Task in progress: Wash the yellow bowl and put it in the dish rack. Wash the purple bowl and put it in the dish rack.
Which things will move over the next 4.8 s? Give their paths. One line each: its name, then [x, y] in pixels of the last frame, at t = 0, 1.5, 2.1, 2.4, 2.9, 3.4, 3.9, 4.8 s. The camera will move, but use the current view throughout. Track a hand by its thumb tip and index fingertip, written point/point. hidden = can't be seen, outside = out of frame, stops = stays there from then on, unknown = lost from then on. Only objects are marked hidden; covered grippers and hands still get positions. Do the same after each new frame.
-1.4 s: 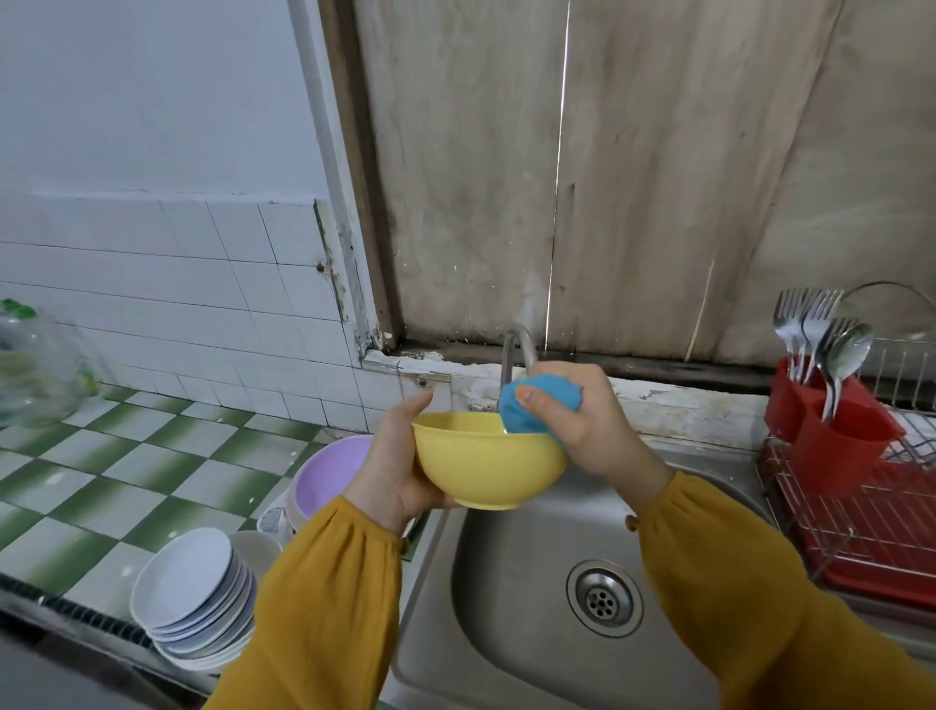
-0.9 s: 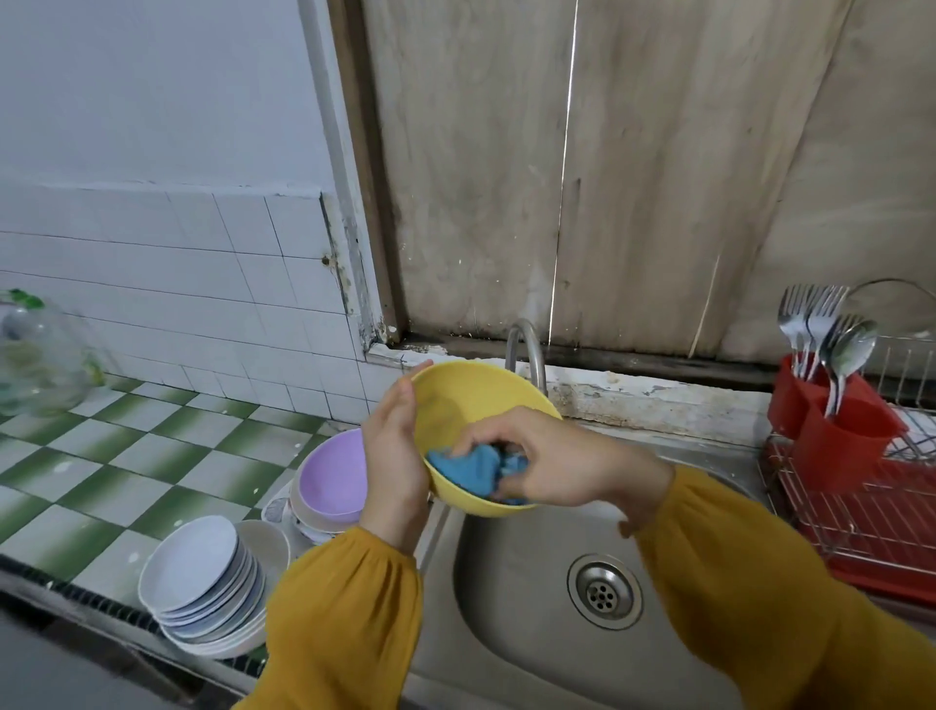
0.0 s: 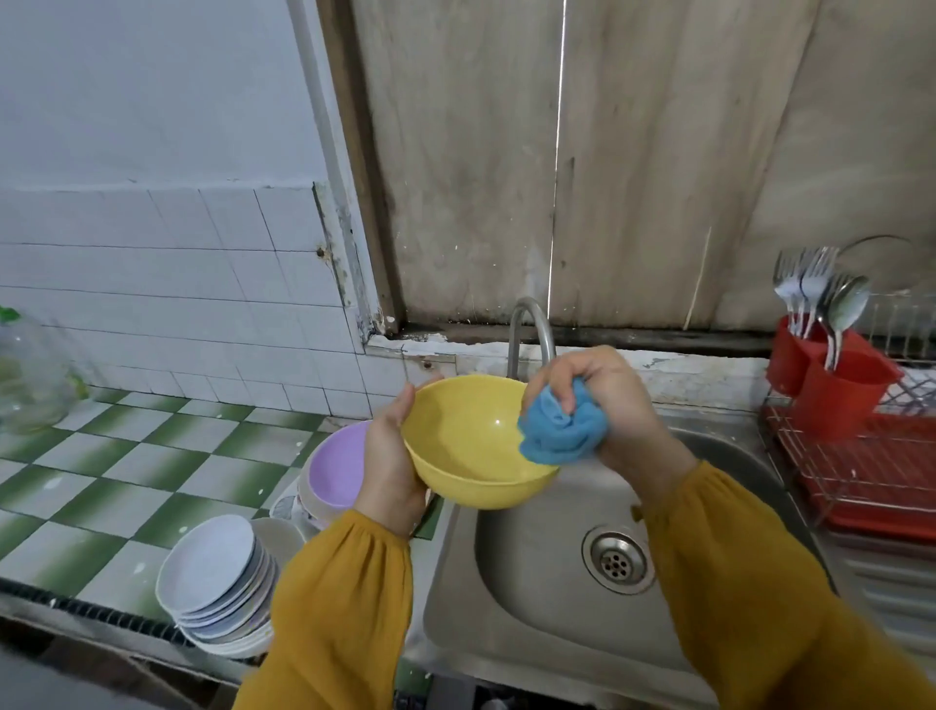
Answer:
yellow plastic bowl: [481, 441] outside outside outside outside outside outside hidden
purple plastic bowl: [342, 466] [342, 466] [342, 466] [342, 466] [342, 466] [342, 466] [342, 466] [365, 473]
blue dishcloth: [562, 425] outside outside outside outside outside outside [433, 509]
left hand: [412, 384]/[450, 382] outside outside outside outside outside [865, 495]/[860, 476] [386, 497]/[379, 471]
right hand: [547, 414]/[564, 417] outside outside outside outside outside outside [427, 481]/[423, 486]

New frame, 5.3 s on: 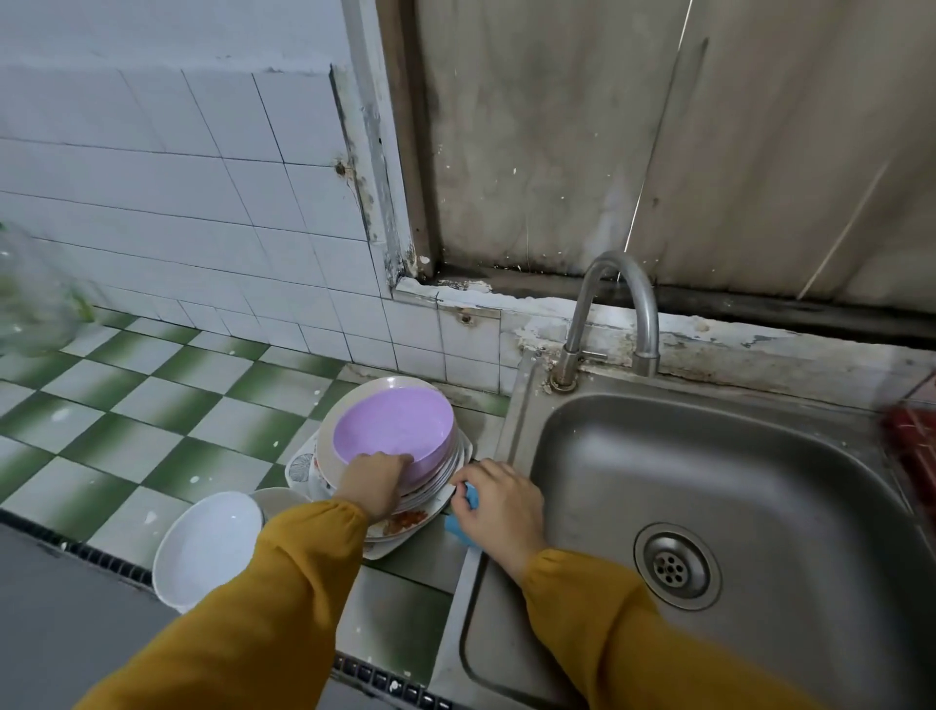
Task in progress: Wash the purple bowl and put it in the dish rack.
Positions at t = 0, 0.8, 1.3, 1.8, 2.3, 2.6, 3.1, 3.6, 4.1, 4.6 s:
purple plastic bowl: [393, 432] [407, 440] [394, 401] [450, 458] [659, 584] outside [908, 442] hidden outside outside
blue dishcloth: [464, 512] [461, 512] [476, 525] [512, 438] [579, 406] [702, 336] [870, 541] outside [912, 429] [904, 434]
left hand: [395, 474]/[411, 448] [394, 450]/[387, 408] [378, 398]/[362, 362] [426, 420]/[396, 371] [567, 422]/[530, 358] [692, 431]/[635, 339] [627, 366]/[625, 318] [859, 436]/[809, 327] [685, 386]/[658, 325] [630, 360]/[618, 297]
right hand: [461, 485]/[458, 491] [457, 487]/[459, 486] [453, 546]/[462, 480] [483, 434]/[495, 406] [562, 387]/[533, 355] [680, 264]/[660, 289] [844, 518]/[897, 435] [934, 310]/[882, 258] [901, 371]/[935, 260] [873, 392]/[899, 260]

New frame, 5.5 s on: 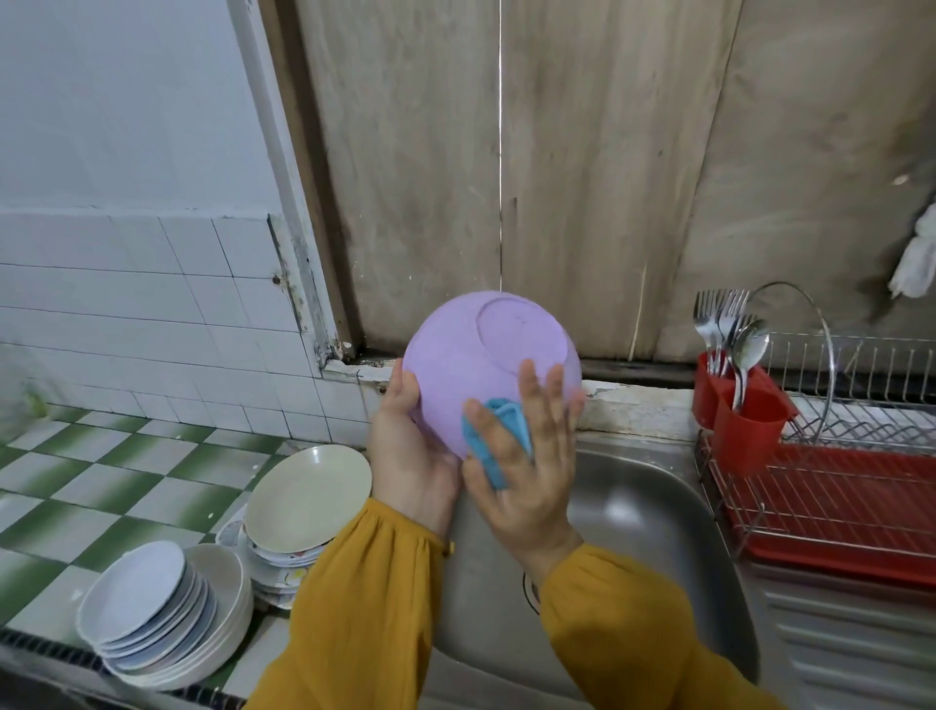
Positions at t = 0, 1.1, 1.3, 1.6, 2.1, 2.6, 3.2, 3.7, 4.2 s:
purple plastic bowl: [490, 378] [474, 431] [469, 435] [483, 432] [455, 419] [508, 457] [494, 412] [487, 386] [484, 396]
blue dishcloth: [499, 438] [528, 362] [518, 373] [572, 372] [542, 389] [461, 393] [467, 359] [460, 428] [486, 423]
left hand: [419, 373]/[428, 348] [461, 392]/[454, 354] [461, 401]/[458, 359] [415, 376]/[435, 358] [382, 393]/[369, 357] [427, 379]/[442, 348] [434, 338]/[447, 311] [430, 317]/[441, 290] [418, 326]/[435, 299]
right hand: [473, 435]/[469, 388] [507, 336]/[503, 324] [497, 353]/[494, 329] [571, 335]/[550, 350] [525, 343]/[517, 365] [450, 374]/[477, 345] [473, 380]/[445, 332] [441, 436]/[415, 389] [471, 416]/[465, 389]

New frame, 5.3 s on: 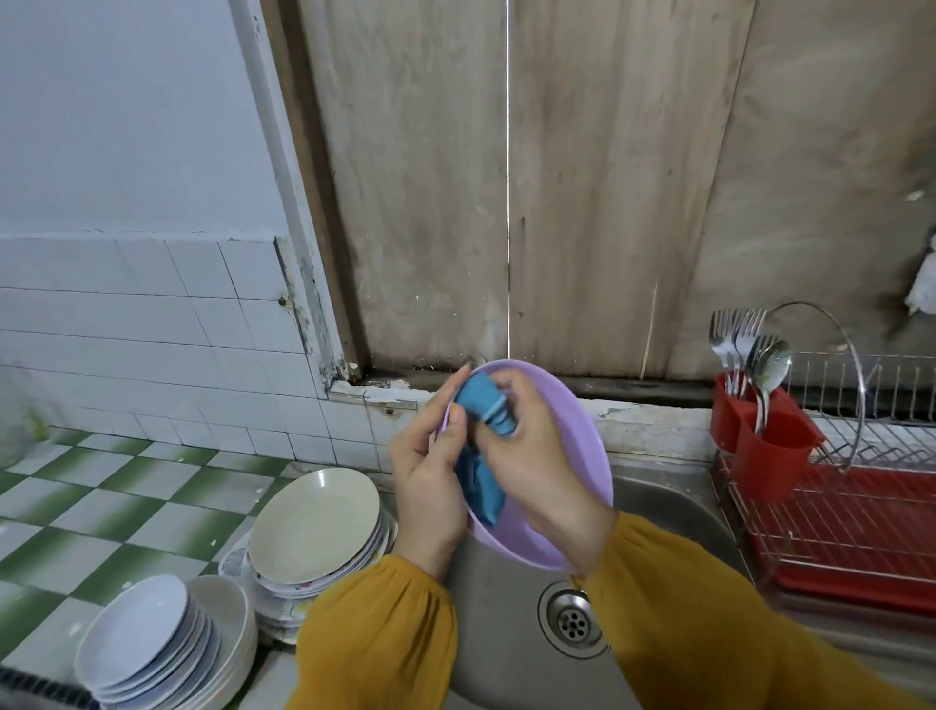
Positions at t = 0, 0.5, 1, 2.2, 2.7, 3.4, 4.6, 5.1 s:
purple plastic bowl: [532, 464] [481, 460] [497, 463] [470, 453] [494, 458] [528, 486] [514, 474] [534, 467]
blue dishcloth: [481, 436] [507, 483] [486, 422] [478, 487] [475, 427] [486, 434] [536, 421] [567, 410]
left hand: [466, 403]/[464, 375] [411, 385]/[433, 359] [444, 382]/[464, 357] [400, 396]/[409, 367] [430, 402]/[438, 372] [458, 421]/[464, 390] [515, 426]/[505, 400] [492, 414]/[497, 398]
right hand: [461, 415]/[473, 386] [521, 479]/[503, 494] [511, 421]/[488, 428] [496, 478]/[457, 472] [485, 445]/[458, 411] [472, 422]/[486, 388] [500, 442]/[512, 400] [535, 374]/[530, 361]

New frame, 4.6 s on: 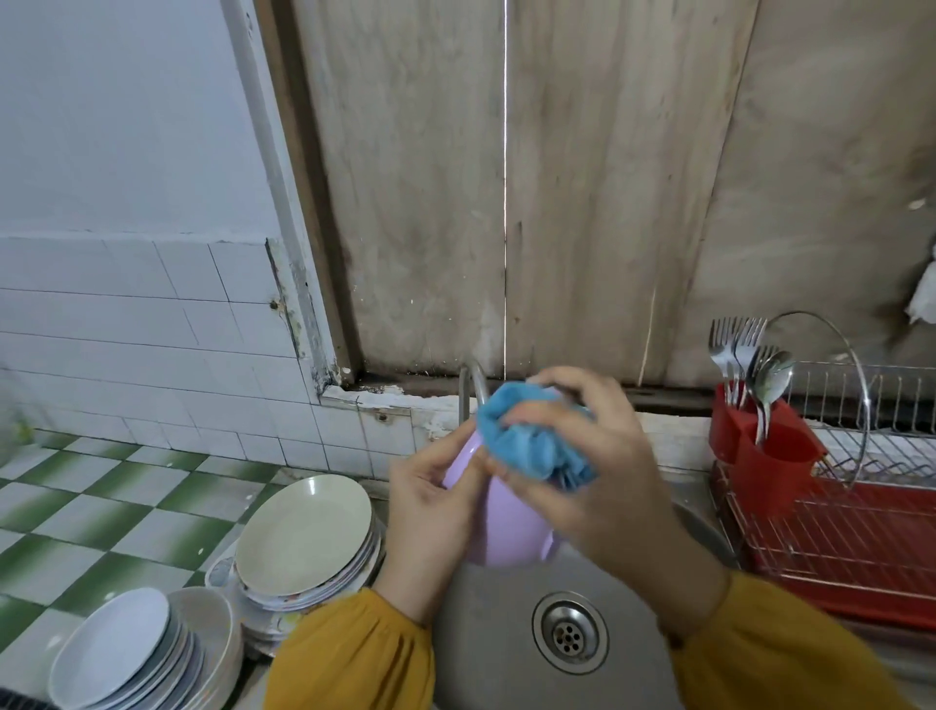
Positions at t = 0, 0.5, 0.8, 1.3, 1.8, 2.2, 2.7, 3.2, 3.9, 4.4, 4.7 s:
purple plastic bowl: [509, 490] [530, 483] [539, 448] [519, 405] [529, 449] [508, 476] [454, 446] [466, 441] [511, 416] [499, 490] [501, 489]
blue dishcloth: [532, 436] [564, 423] [492, 436] [632, 423] [609, 382] [536, 434] [555, 461] [552, 428] [639, 410] [601, 439] [541, 434]
left hand: [510, 440]/[500, 412] [486, 428]/[491, 409] [478, 424]/[489, 410] [433, 393]/[445, 374] [453, 407]/[465, 379] [462, 410]/[473, 391] [369, 419]/[383, 402] [379, 431]/[392, 411] [410, 405]/[433, 385] [413, 398]/[468, 447] [404, 406]/[439, 400]
right hand: [494, 458]/[507, 414] [531, 386]/[526, 372] [474, 446]/[475, 406] [634, 396]/[629, 389] [589, 349]/[588, 352] [522, 427]/[522, 391] [544, 431]/[554, 388] [547, 414]/[533, 384] [626, 384]/[633, 395] [589, 434]/[577, 434] [522, 402]/[524, 411]

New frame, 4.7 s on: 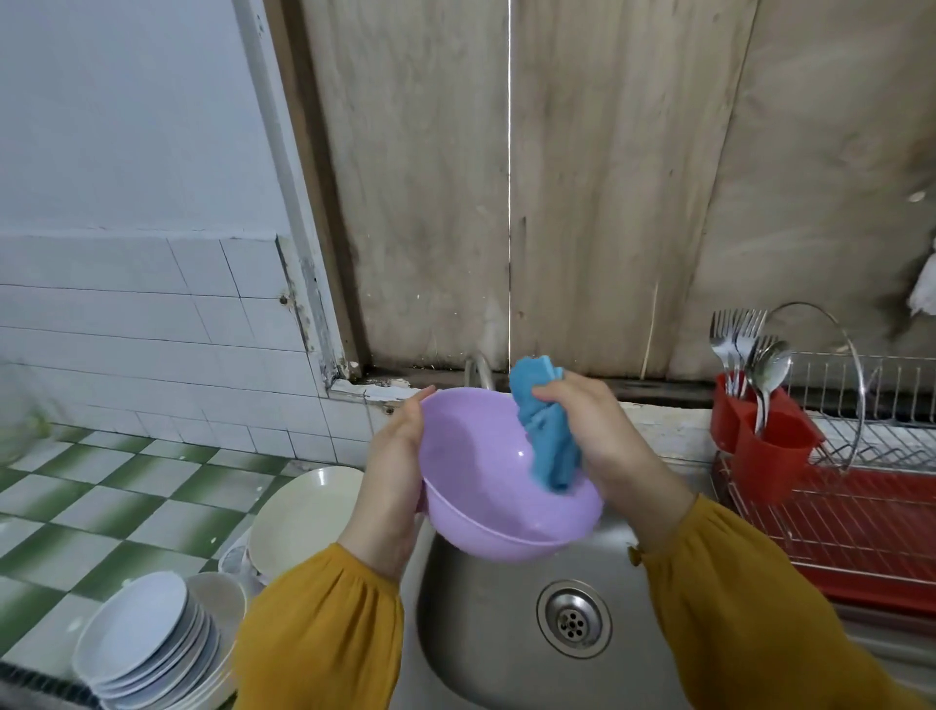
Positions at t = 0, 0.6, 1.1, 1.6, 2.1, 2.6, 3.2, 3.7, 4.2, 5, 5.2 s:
purple plastic bowl: [506, 473] [478, 462] [464, 480] [468, 505] [489, 493] [730, 544] outside outside outside outside outside
blue dishcloth: [544, 420] [499, 418] [478, 486] [422, 493] [465, 551] [907, 522] outside outside outside outside outside
left hand: [413, 394]/[446, 388] [393, 397]/[421, 378] [391, 412]/[420, 392] [394, 424]/[427, 407] [428, 407]/[458, 400] [644, 483]/[645, 463] outside outside outside outside outside
right hand: [526, 390]/[528, 398] [533, 441]/[510, 430] [480, 506]/[508, 495] [417, 511]/[412, 447] [437, 579]/[425, 545] [849, 519]/[783, 470] outside outside outside outside outside

